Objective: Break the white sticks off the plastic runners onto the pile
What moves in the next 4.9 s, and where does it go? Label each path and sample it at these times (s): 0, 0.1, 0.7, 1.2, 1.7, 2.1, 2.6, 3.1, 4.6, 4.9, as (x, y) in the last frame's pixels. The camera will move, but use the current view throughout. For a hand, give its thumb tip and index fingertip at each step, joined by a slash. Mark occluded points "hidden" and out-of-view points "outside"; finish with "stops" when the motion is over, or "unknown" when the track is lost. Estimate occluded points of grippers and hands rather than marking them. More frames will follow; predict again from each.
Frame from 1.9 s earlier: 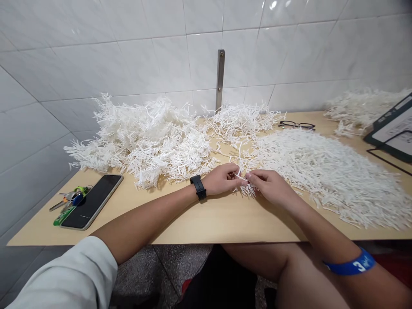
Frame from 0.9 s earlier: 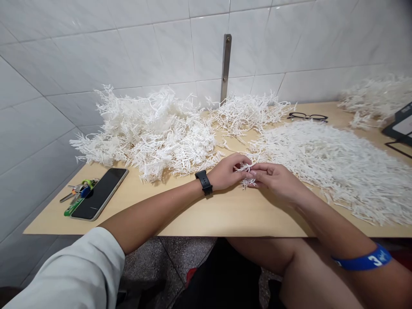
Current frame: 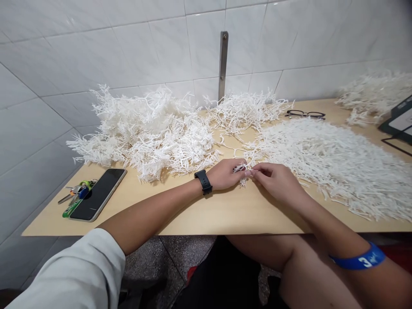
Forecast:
white branched plastic runner: (245, 167) (242, 166) (242, 158) (238, 155) (235, 155) (240, 162) (241, 162) (236, 154) (237, 154) (238, 157)
left hand: (252, 172)/(244, 175) (250, 170)/(244, 175) (248, 162)/(240, 167) (245, 157)/(234, 165) (242, 152)/(233, 163) (250, 162)/(237, 173) (249, 162)/(238, 171) (239, 152)/(231, 165) (241, 151)/(234, 165) (247, 158)/(239, 169)
right hand: (250, 173)/(249, 178) (251, 174)/(254, 184) (278, 162)/(270, 160) (265, 170)/(262, 176) (244, 174)/(260, 189) (242, 173)/(255, 184) (246, 175)/(262, 181) (262, 166)/(279, 180) (272, 169)/(263, 167) (246, 167)/(249, 175)

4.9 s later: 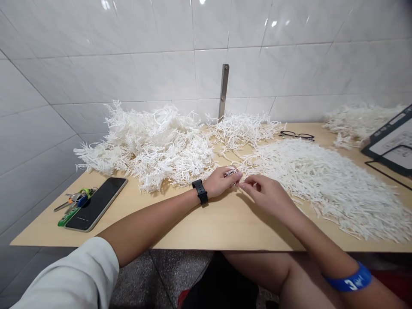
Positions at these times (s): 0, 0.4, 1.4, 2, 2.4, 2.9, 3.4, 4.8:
left hand: (244, 174)/(237, 184) (236, 169)/(234, 174) (243, 177)/(238, 178) (242, 173)/(234, 177) (230, 167)/(227, 172) (245, 174)/(234, 180) (240, 169)/(232, 175) (231, 161)/(226, 173)
right hand: (244, 183)/(246, 190) (252, 187)/(254, 195) (241, 186)/(245, 196) (257, 178)/(251, 179) (246, 187)/(261, 201) (240, 184)/(242, 192) (269, 182)/(263, 176) (232, 197)/(247, 212)

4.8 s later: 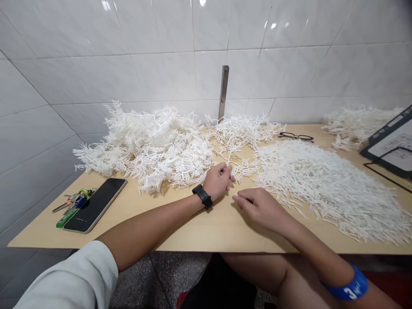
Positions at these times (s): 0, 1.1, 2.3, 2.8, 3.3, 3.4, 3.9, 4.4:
white branched plastic runner: (233, 170) (234, 179) (232, 189) (241, 184) (235, 188) (237, 186) (221, 177) (229, 190)
left hand: (231, 163)/(227, 174) (223, 153)/(230, 153) (227, 151)/(227, 154) (237, 169)/(227, 177) (241, 183)/(239, 189) (240, 181)/(238, 188) (231, 163)/(226, 169) (244, 178)/(239, 187)
right hand: (233, 199)/(247, 213) (237, 194)/(231, 191) (238, 194)/(235, 193) (245, 182)/(240, 184) unknown

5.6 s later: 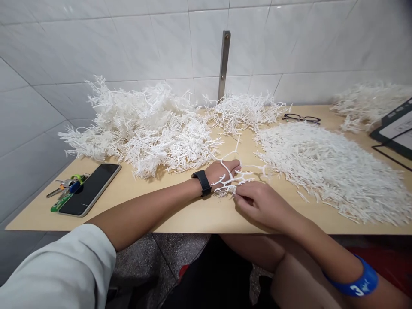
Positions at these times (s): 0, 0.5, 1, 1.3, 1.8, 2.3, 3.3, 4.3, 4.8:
white branched plastic runner: (232, 174) (227, 168) (227, 166) (225, 170) (226, 172) (223, 163) stops
left hand: (239, 171)/(235, 176) (235, 158)/(229, 166) (236, 154)/(229, 164) (234, 153)/(229, 164) (239, 159)/(230, 168) (233, 149)/(226, 158) (231, 153)/(226, 162) (232, 149)/(224, 158) (228, 150)/(225, 159)
right hand: (238, 198)/(248, 208) (255, 188)/(274, 201) (241, 177)/(250, 191) (223, 184)/(235, 191) (232, 180)/(237, 189) (258, 176)/(252, 173) (235, 183)/(245, 196) (239, 166)/(234, 157) (227, 179)/(233, 192)

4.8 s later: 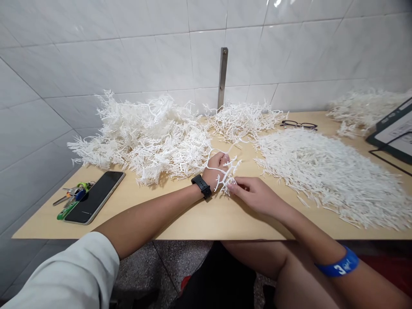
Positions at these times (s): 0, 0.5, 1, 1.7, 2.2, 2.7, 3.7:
right hand: (228, 185)/(234, 198) (238, 186)/(247, 203) (246, 201)/(260, 217) (258, 178)/(259, 187) (231, 189)/(246, 199) (256, 183)/(263, 195) (223, 188)/(226, 180)

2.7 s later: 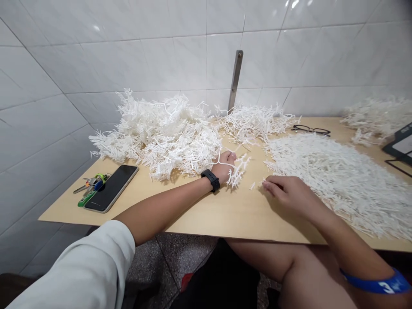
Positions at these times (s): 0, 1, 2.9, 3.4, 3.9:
right hand: (266, 184)/(272, 196) (233, 187)/(235, 180) (243, 185)/(247, 201) (276, 177)/(275, 176) (242, 189)/(253, 203)

